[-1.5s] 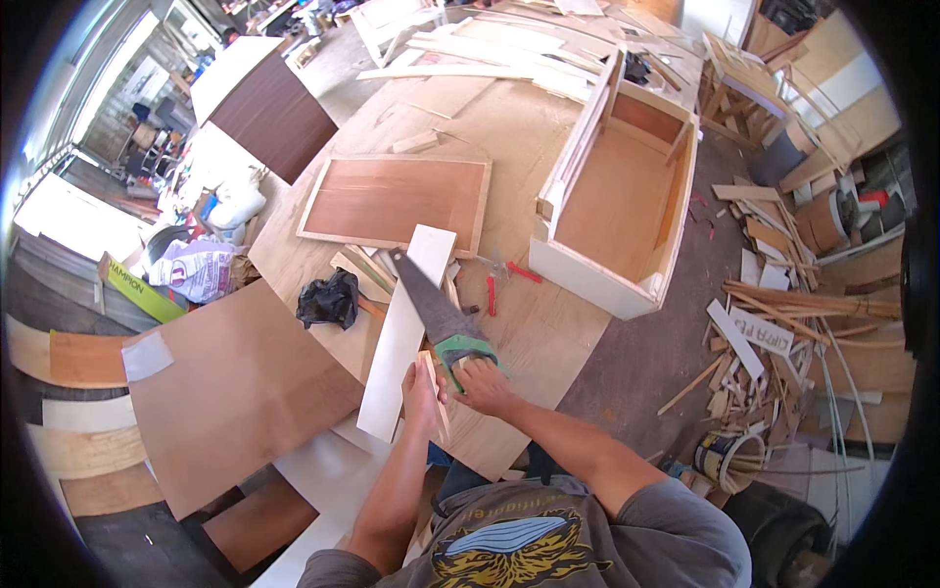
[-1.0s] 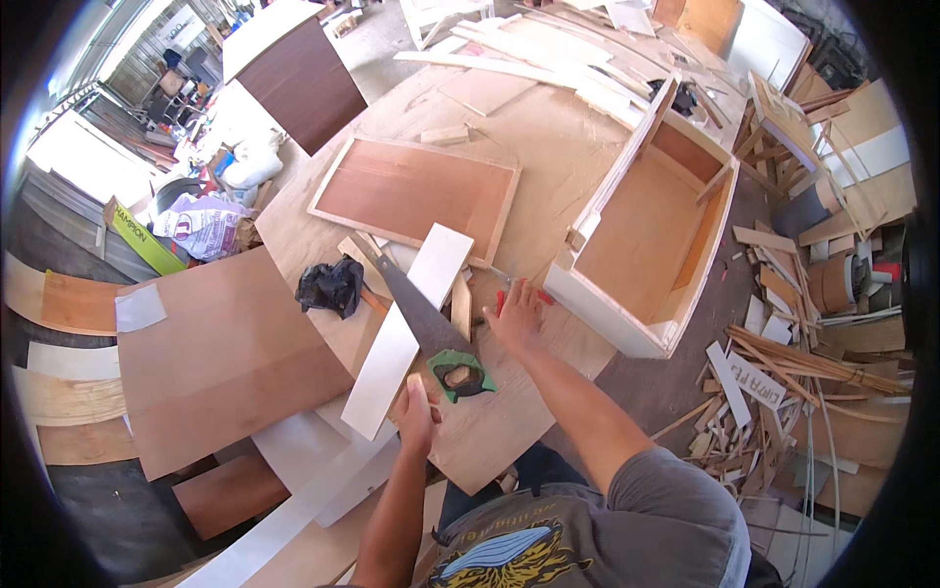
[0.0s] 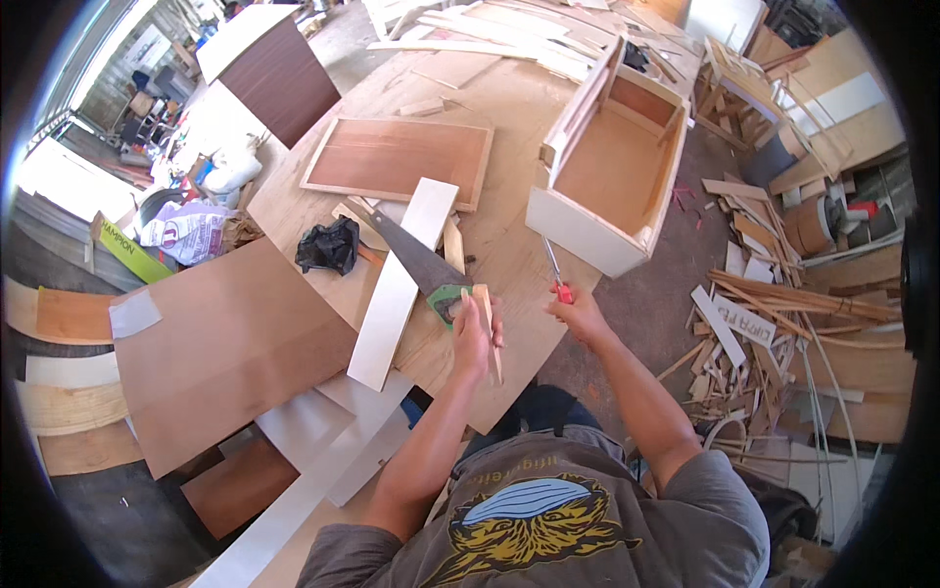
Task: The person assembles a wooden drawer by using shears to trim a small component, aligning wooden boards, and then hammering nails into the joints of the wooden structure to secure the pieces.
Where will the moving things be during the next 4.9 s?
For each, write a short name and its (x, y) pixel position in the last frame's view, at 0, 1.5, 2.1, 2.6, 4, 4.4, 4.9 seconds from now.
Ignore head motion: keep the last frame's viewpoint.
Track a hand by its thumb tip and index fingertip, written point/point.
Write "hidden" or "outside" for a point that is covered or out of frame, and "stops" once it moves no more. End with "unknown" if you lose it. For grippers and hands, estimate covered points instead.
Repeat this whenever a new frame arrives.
red-handled shears: (560, 279) (738, 337) (723, 342) (727, 362) (720, 357) (641, 332) (526, 290)
short wooden strip with white face: (489, 332) (655, 385) (632, 321) (664, 315) (660, 314) (556, 332) (474, 311)
left hand: (462, 296)/(492, 307) (672, 330)/(690, 347) (579, 310)/(631, 310) (614, 292)/(667, 304) (618, 285)/(663, 302) (524, 322)/(554, 314) (455, 310)/(458, 315)
right hand: (548, 304)/(554, 295) (705, 359)/(709, 344) (691, 354)/(691, 338) (717, 370)/(734, 352) (711, 362)/(723, 349) (633, 353)/(644, 325) (532, 308)/(531, 276)

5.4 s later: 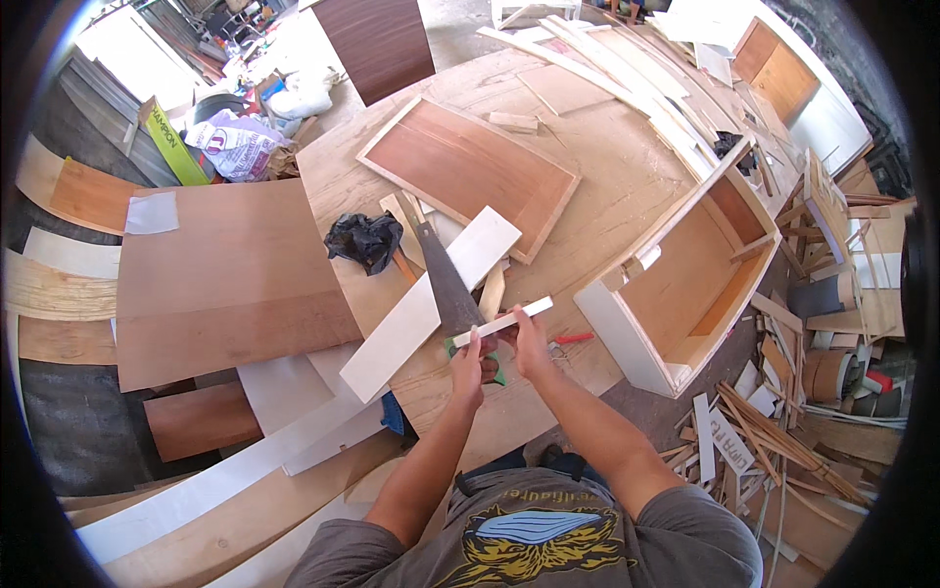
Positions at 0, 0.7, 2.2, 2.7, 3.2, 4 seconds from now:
hand saw with green handle: (451, 291) (452, 299) (567, 309) (567, 309) (567, 309) hidden
short wooden strip with white face: (502, 322) (527, 367) (561, 314) (762, 298) (786, 268) (755, 196)
long white board: (429, 304) (429, 304) (422, 267) (611, 255) (751, 257) (724, 191)
left hand: (477, 333)/(485, 343) (469, 353)/(461, 356) (371, 335)/(381, 323) (541, 335)/(533, 307) (691, 286)/(675, 270) (668, 246)/(653, 234)
right hand: (513, 308)/(507, 310) (497, 358)/(510, 358) (539, 320)/(549, 308) (768, 274)/(755, 253) (785, 238)/(790, 231) (753, 173)/(738, 162)

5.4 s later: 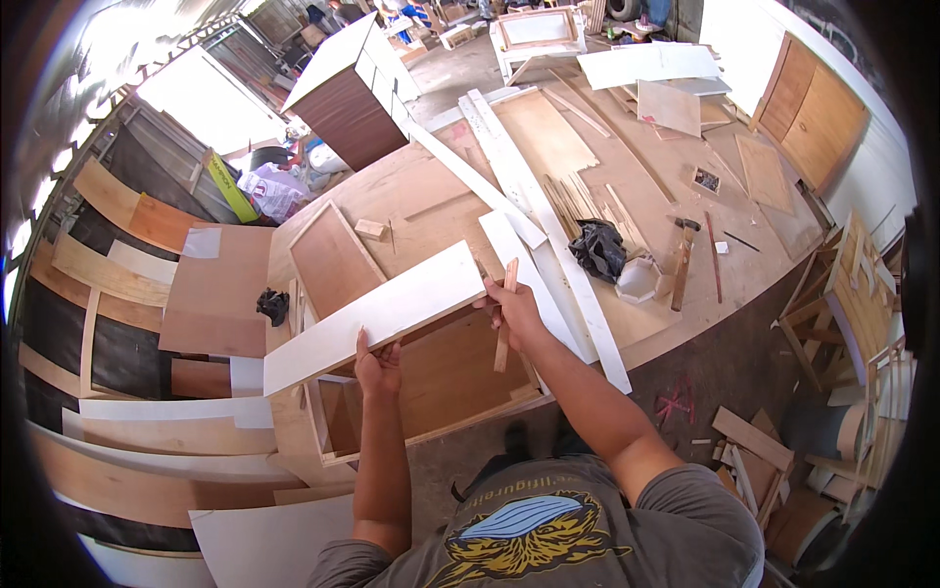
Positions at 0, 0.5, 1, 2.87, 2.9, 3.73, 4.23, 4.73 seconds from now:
short wooden strip with white face: (507, 313) (529, 282) (512, 319) stops
left hand: (360, 329)/(370, 324) (361, 329)/(374, 324) (366, 326)/(379, 321) (382, 322)/(402, 319) stops
right hand: (485, 280)/(484, 287) (508, 275)/(532, 276) (504, 321)/(519, 306) (506, 292)/(503, 293) stops

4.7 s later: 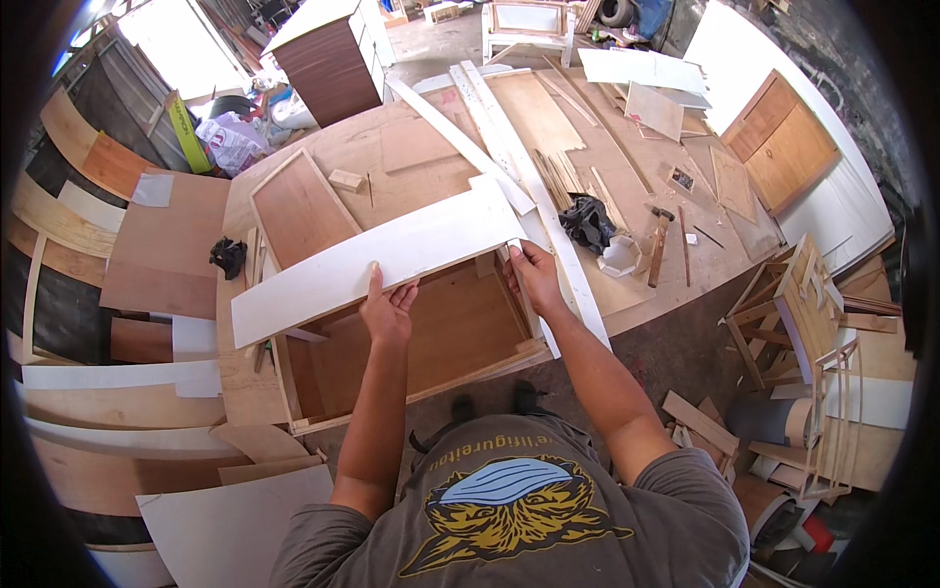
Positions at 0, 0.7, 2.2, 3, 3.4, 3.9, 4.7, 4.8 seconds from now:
short wooden strip with white face: (519, 270) (518, 270) (521, 270) (521, 274) (515, 267) (510, 249) (516, 222) (514, 222)
long white board: (374, 263) (374, 262) (374, 262) (377, 260) (384, 266) (400, 282) stops
right hand: (512, 247)/(502, 250) (512, 245)/(503, 251) (515, 244)/(505, 246) (513, 255)/(516, 232) (527, 271)/(531, 246) (539, 284)/(545, 265) (522, 264)/(536, 250) (521, 262)/(533, 248)

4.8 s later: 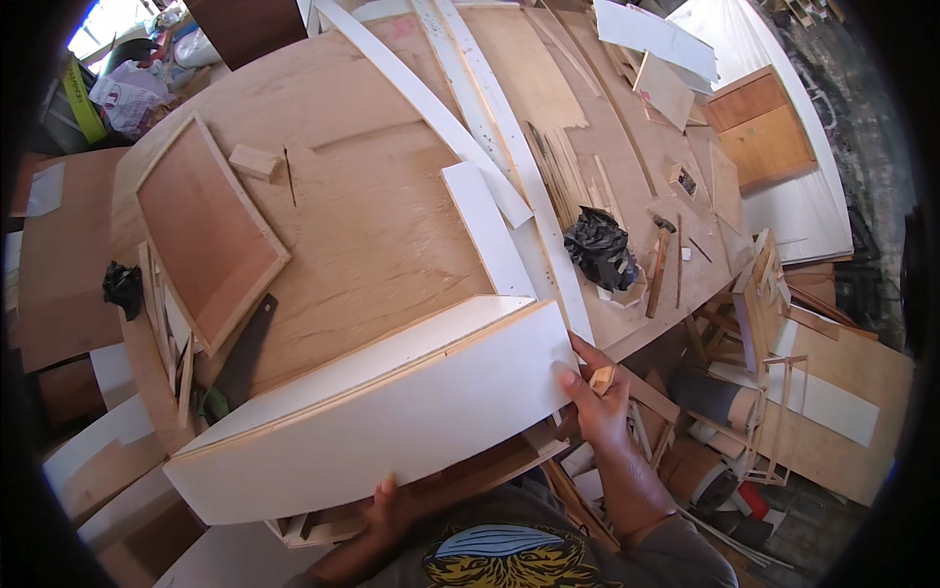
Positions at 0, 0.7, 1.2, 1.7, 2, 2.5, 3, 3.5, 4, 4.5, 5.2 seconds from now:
short wooden strip with white face: (599, 384) (610, 449) (629, 417) (623, 390) (590, 369) (591, 329) (572, 329) stops
long white board: (385, 420) (361, 462) (456, 320) (547, 219) (497, 237) (480, 246) (397, 217) stops
small octagonal wooden box: (624, 288) (624, 288) (624, 288) (624, 288) (624, 288) (624, 288) (623, 280) (670, 293) outside outside (357, 546)
left hand: (386, 481)/(367, 449) (242, 476)/(246, 447) (307, 253)/(311, 239) (429, 139)/(413, 142) (398, 169)/(384, 196) (384, 204)/(377, 225) (426, 204)/(403, 211) (636, 327)/(612, 246) outside/(375, 509) outside/(312, 557) (314, 528)/(319, 503)
right hand: (560, 372)/(567, 336) (558, 339)/(556, 304) (646, 310)/(636, 289) (595, 321)/(592, 319) (551, 326)/(555, 319) (549, 322)/(569, 313) (597, 307)/(602, 292) (646, 322)/(653, 315) (459, 564)/(457, 560) outside (378, 525)/(370, 473)

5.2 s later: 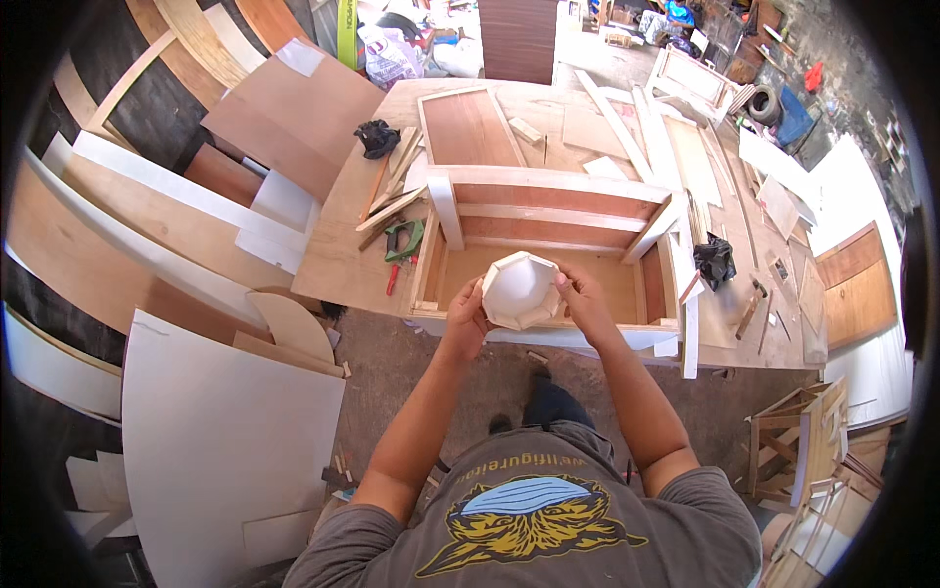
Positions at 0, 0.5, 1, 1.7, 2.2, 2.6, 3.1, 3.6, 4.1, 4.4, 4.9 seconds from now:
small octagonal wooden box: (521, 291) (507, 250) (492, 237) (494, 233) (489, 230) (489, 231) (491, 232) (536, 258) (565, 312) (567, 319) (580, 300)
left hand: (480, 282)/(496, 273) (471, 246)/(482, 252) (473, 234)/(477, 242) (471, 232)/(477, 242) (468, 231)/(471, 240) (468, 233)/(470, 244) (470, 231)/(473, 246) (437, 221)/(423, 220) (459, 224)/(456, 215) (453, 223)/(450, 215) (451, 216)/(448, 215)
right hand: (552, 281)/(562, 257) (535, 265)/(536, 243) (515, 253)/(521, 224) (512, 247)/(517, 232) (511, 246)/(516, 230) (511, 247)/(516, 230) (512, 241)/(519, 229) (554, 265)/(553, 270) (594, 313)/(599, 309) (593, 323)/(598, 317) (614, 306)/(614, 289)

